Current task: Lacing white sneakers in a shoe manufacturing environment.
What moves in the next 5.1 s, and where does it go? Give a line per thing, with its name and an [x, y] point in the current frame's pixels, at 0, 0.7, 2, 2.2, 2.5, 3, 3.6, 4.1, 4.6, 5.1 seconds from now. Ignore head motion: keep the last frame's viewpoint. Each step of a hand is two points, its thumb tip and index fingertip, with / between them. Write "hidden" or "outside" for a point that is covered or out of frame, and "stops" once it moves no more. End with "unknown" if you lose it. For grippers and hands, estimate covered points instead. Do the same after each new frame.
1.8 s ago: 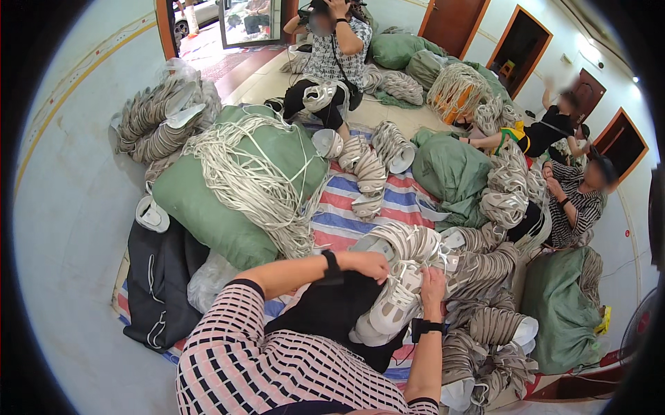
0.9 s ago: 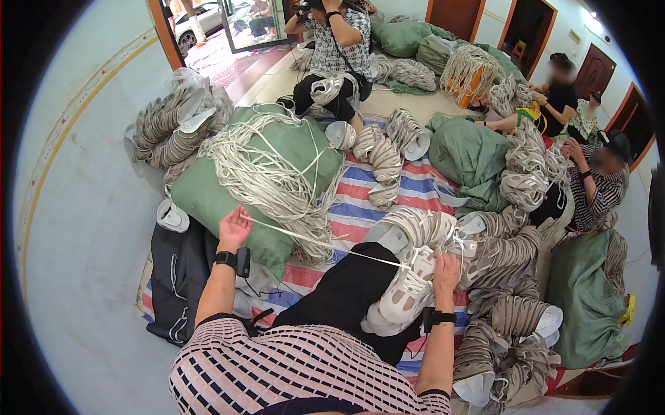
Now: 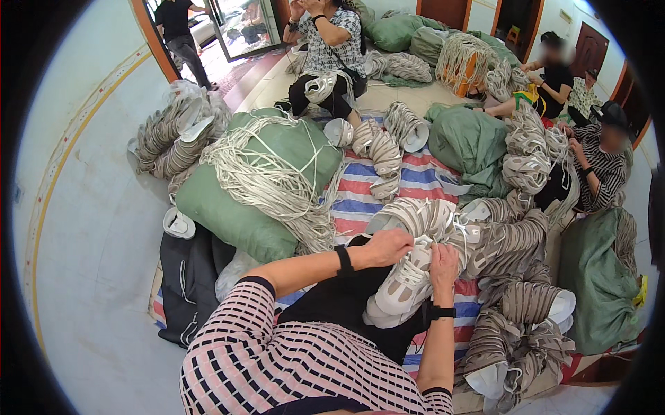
white shoelace: [412, 270] [409, 271] [410, 274] [409, 277] [411, 275] [415, 272] [416, 275] [426, 264] [414, 271] [412, 271]
left hand: [409, 248]/[408, 244] [406, 254]/[403, 252] [409, 257]/[410, 254] [407, 261]/[408, 258] [408, 262]/[413, 259] [412, 262]/[414, 257] [414, 262]/[416, 259] [403, 247]/[407, 243] [408, 254]/[410, 253] [403, 259]/[404, 256]
right hand: [434, 247]/[435, 251] [431, 248]/[433, 252] [433, 248]/[434, 251] [431, 250]/[434, 253] [432, 248]/[435, 251] [441, 255]/[440, 252] [430, 270]/[431, 264] [559, 298]/[561, 279] [488, 279]/[487, 273] [427, 266]/[430, 259]

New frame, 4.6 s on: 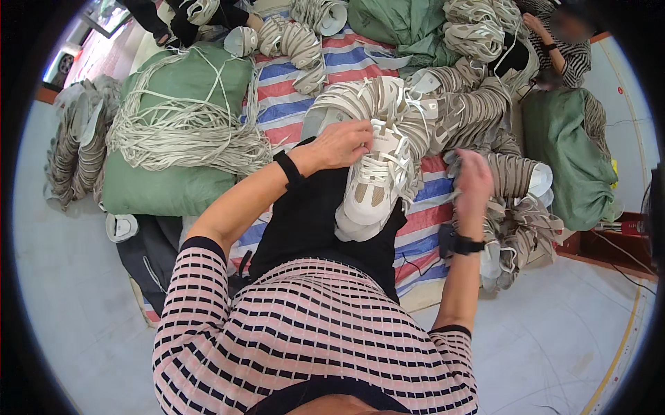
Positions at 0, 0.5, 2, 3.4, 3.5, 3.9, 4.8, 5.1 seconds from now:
left hand: [364, 147]/[367, 146] [360, 154]/[360, 150] [368, 148]/[369, 143] [373, 156]/[373, 151] [374, 156]/[373, 151] [377, 164]/[378, 160] [370, 152]/[376, 145] [369, 154]/[377, 147]
right hand: [465, 160]/[463, 154] [391, 157]/[393, 147] [398, 152]/[395, 158] [401, 150]/[405, 160] [396, 151]/[400, 163] [392, 155]/[399, 159] [390, 149]/[394, 154] [394, 160]/[392, 146]

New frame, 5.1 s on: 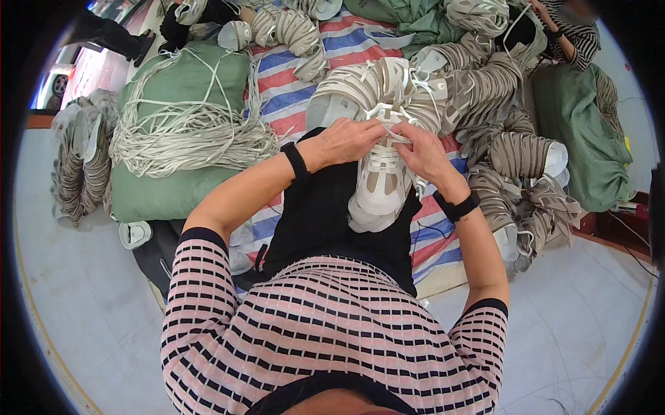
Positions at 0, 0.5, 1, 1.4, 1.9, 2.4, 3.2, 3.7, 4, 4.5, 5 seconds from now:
white shoelace: [384, 156] [387, 154] [401, 148] [390, 155] [389, 155] [387, 152] [382, 145] [375, 150] [380, 149] [388, 157] [384, 156]
left hand: [373, 142]/[381, 134] [383, 134]/[381, 127] [393, 162]/[392, 152] [394, 224]/[385, 209] [401, 222]/[397, 214] [377, 133]/[387, 126] [345, 132]/[348, 124] [172, 163]/[170, 166] [190, 156]/[195, 156] [377, 155]/[370, 146] [376, 161]/[373, 151]
right hand: [400, 146]/[396, 132] [413, 138]/[420, 142] [418, 123]/[416, 133] [407, 131]/[404, 134] [405, 140]/[408, 138] [405, 141]/[407, 140] [389, 161]/[390, 148] [274, 310]/[273, 300] [312, 259]/[294, 249] [406, 149]/[406, 143] [404, 151]/[406, 145]

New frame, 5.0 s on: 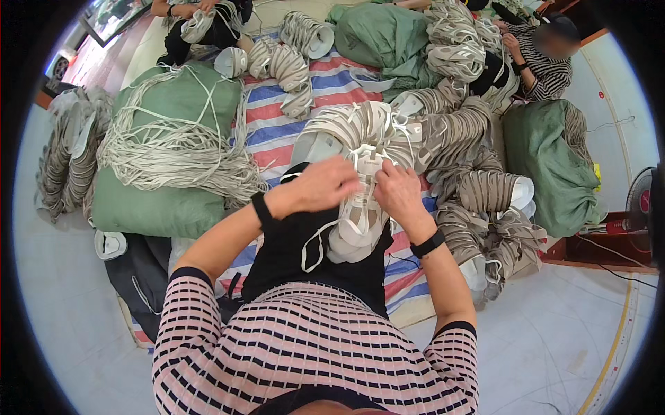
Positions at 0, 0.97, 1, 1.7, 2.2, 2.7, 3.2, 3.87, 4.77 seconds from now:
white and beige sneaker upper: [363, 199] [364, 201] [363, 201] [359, 198] [365, 195] [374, 193] [366, 197] stops
white shoelace: [363, 191] [365, 189] [364, 189] [359, 187] [365, 179] [374, 179] [364, 181] [360, 183] [378, 178]
left hand: [356, 194]/[354, 185] [354, 176]/[353, 171] [353, 178]/[353, 173] [345, 170]/[342, 174] [199, 152]/[200, 149] [195, 182]/[197, 178] [347, 171]/[347, 167] [347, 172]/[341, 172] [340, 165]/[341, 160]
right hand: [381, 187]/[383, 182] [375, 181]/[378, 182] [375, 181]/[378, 183] [370, 173]/[370, 169] [505, 216]/[496, 214] [501, 238]/[499, 243] [370, 163]/[366, 162] [364, 174]/[359, 169] [520, 184]/[517, 173]

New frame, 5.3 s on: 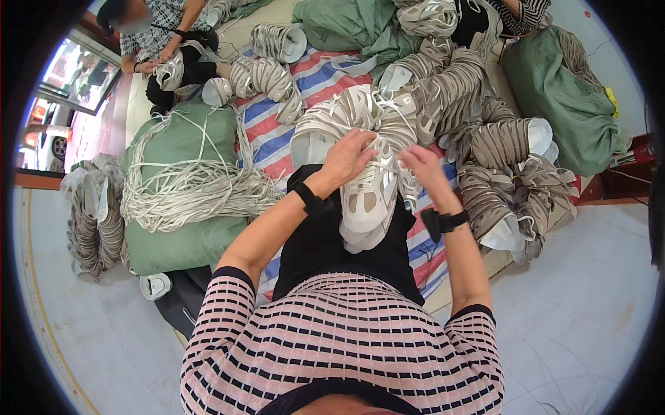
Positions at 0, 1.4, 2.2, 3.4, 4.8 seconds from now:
white shoelace: [371, 171] [368, 175] [360, 168] [370, 166] [390, 169]
left hand: [374, 151]/[371, 141] [373, 163]/[374, 156] [171, 108]/[174, 108] [180, 104]/[182, 107] [347, 159]/[344, 158]
right hand: [405, 155]/[402, 159] [377, 166]/[376, 142] [381, 156]/[381, 150] [383, 173]/[384, 168] [510, 164]/[506, 164]

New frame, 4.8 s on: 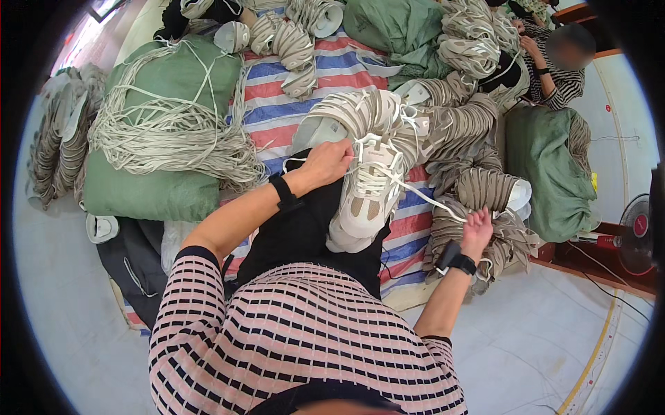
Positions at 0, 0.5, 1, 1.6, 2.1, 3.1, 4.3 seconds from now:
white shoelace: [377, 176] [366, 176] [356, 175] [374, 170] [367, 176] [365, 180] [369, 167]
left hand: [348, 157]/[346, 155] [348, 153]/[344, 155] [340, 162]/[336, 159] [345, 151]/[342, 149] [372, 155]/[373, 146] [375, 166]/[380, 162] [272, 64]/[274, 65]
right hand: [488, 209]/[485, 208] [371, 159]/[362, 154] [355, 161]/[353, 154] [491, 167]/[488, 163] [399, 164]/[391, 173] [384, 173]/[390, 163] [387, 166]/[388, 165]

